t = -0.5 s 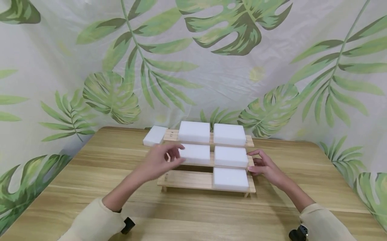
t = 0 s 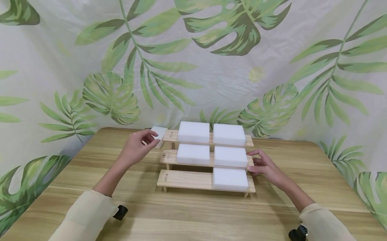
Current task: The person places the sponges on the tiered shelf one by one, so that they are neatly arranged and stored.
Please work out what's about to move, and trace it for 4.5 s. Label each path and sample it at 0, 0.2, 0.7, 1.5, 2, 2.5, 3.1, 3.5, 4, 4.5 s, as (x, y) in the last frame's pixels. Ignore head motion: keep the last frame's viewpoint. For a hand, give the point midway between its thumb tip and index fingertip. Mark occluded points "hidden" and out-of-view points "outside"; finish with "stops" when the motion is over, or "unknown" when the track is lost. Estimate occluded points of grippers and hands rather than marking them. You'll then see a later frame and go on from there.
white rectangular sponge: (157, 135) (157, 135) (156, 137) (151, 152) (149, 151) (148, 151) (143, 149) (143, 148) (141, 145) (136, 142)
left hand: (152, 139) (151, 141) (151, 142) (143, 150) (136, 157) (136, 155) (130, 152) (128, 150) (126, 149) (120, 147)

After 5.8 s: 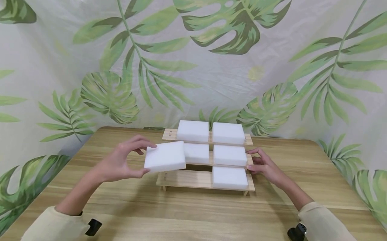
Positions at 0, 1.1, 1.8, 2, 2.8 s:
white rectangular sponge: (165, 157) (188, 176) (189, 180) (189, 180) (191, 176)
left hand: (146, 159) (169, 177) (171, 181) (170, 182) (171, 177)

